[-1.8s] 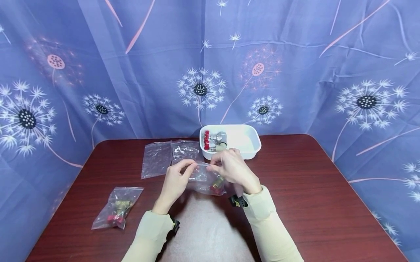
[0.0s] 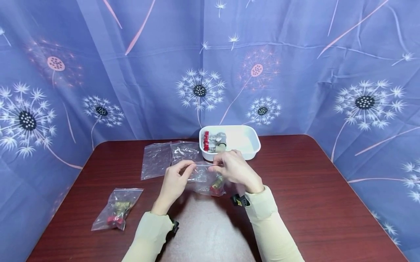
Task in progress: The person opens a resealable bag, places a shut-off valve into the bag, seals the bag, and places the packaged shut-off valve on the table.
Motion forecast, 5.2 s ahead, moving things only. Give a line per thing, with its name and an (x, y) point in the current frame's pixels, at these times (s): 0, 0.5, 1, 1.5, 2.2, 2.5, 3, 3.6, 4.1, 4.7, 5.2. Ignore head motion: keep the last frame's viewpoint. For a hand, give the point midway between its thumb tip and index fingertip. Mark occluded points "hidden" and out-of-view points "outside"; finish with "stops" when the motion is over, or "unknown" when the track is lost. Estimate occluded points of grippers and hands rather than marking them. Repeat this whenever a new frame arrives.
left hand: (198, 166) (198, 166) (198, 165) (197, 166) (197, 166) (197, 166) (197, 165) (196, 166) (196, 165) (197, 165) (207, 179)
right hand: (216, 171) (218, 172) (220, 172) (222, 172) (223, 171) (227, 171) (227, 171) (229, 170) (232, 169) (229, 168) (226, 170)

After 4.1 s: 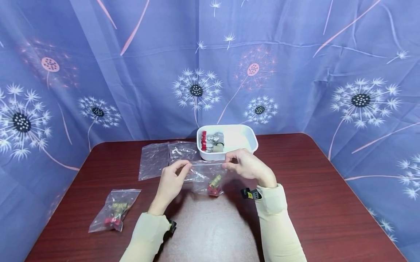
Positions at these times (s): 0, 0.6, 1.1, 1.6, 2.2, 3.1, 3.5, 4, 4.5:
clear resealable bag containing a brass valve: (207, 179) (208, 178) (211, 179) (186, 183) (149, 201) (149, 210) stops
left hand: (194, 165) (195, 165) (205, 178) (182, 179) (149, 195) (148, 205) (141, 204) (142, 177) (144, 163)
right hand: (229, 169) (226, 167) (223, 170) (196, 168) (164, 184) (162, 192) (170, 186) (182, 183) (185, 180)

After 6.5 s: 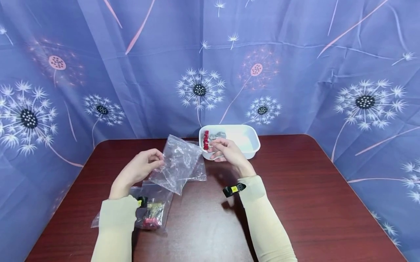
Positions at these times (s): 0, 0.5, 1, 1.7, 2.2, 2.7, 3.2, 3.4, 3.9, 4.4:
clear resealable bag: (176, 164) (193, 170) (192, 173) (201, 172) (206, 165) (206, 165) (208, 170) (210, 170) stops
left hand: (165, 163) (182, 166) (182, 164) (199, 161) (204, 168) (201, 168) (203, 179) (204, 179) (202, 163) (203, 165)
right hand: (213, 144) (207, 150) (208, 159) (207, 160) (206, 161) (213, 162) (223, 155) (221, 157) (220, 162) (221, 162)

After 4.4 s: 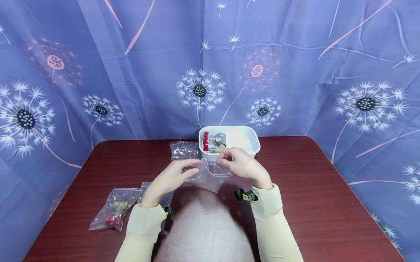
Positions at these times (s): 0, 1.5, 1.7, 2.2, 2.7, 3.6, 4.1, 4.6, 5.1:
clear resealable bag: (211, 175) (208, 182) (208, 183) (207, 185) stops
beige shut-off valve with red handwheel: (216, 148) (216, 148) (214, 150) (213, 150) (211, 151) (211, 151) (213, 152) (224, 140) (222, 134)
left hand: (202, 167) (199, 182) (198, 182) (196, 184) stops
right hand: (221, 164) (228, 137) (225, 141) (224, 147) (222, 148) (222, 149) (222, 146) (231, 134) (230, 124)

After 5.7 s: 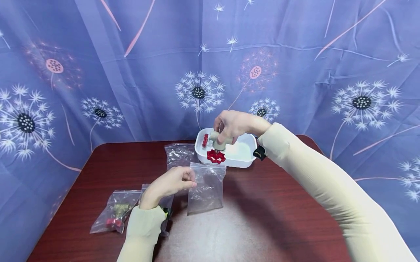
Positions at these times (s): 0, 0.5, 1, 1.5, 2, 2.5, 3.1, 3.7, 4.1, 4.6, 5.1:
clear resealable bag: (207, 188) (206, 187) (211, 186) (207, 183) (207, 182) (208, 182) (196, 187) (194, 184) (195, 179) (198, 177) (198, 175)
beige shut-off valve with red handwheel: (217, 146) (210, 154) (210, 156) (210, 156) (211, 161) (208, 162) (205, 170) (207, 165) (203, 168) (202, 173) (200, 175)
left hand: (197, 185) (196, 183) (203, 181) (199, 175) (203, 174) (207, 172) (202, 168) (202, 163) (200, 153) (203, 153) (199, 151)
right hand: (220, 140) (212, 148) (212, 153) (212, 155) (214, 158) (212, 159) (209, 163) (213, 160) (211, 161) (207, 167) (212, 162)

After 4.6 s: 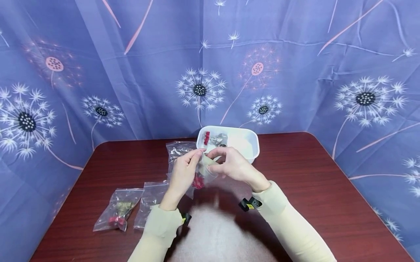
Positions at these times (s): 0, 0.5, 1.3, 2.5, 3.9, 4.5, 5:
clear resealable bag: (200, 175) (200, 173) (204, 172) (212, 172) (219, 177) stops
beige shut-off valve with red handwheel: (204, 171) (202, 173) (203, 172) (214, 178) (221, 181) stops
left hand: (205, 151) (200, 149) (199, 148) (200, 154) (208, 170) (206, 165) (208, 166)
right hand: (209, 165) (214, 160) (209, 178) (232, 160) (236, 164) (233, 157) (211, 165)

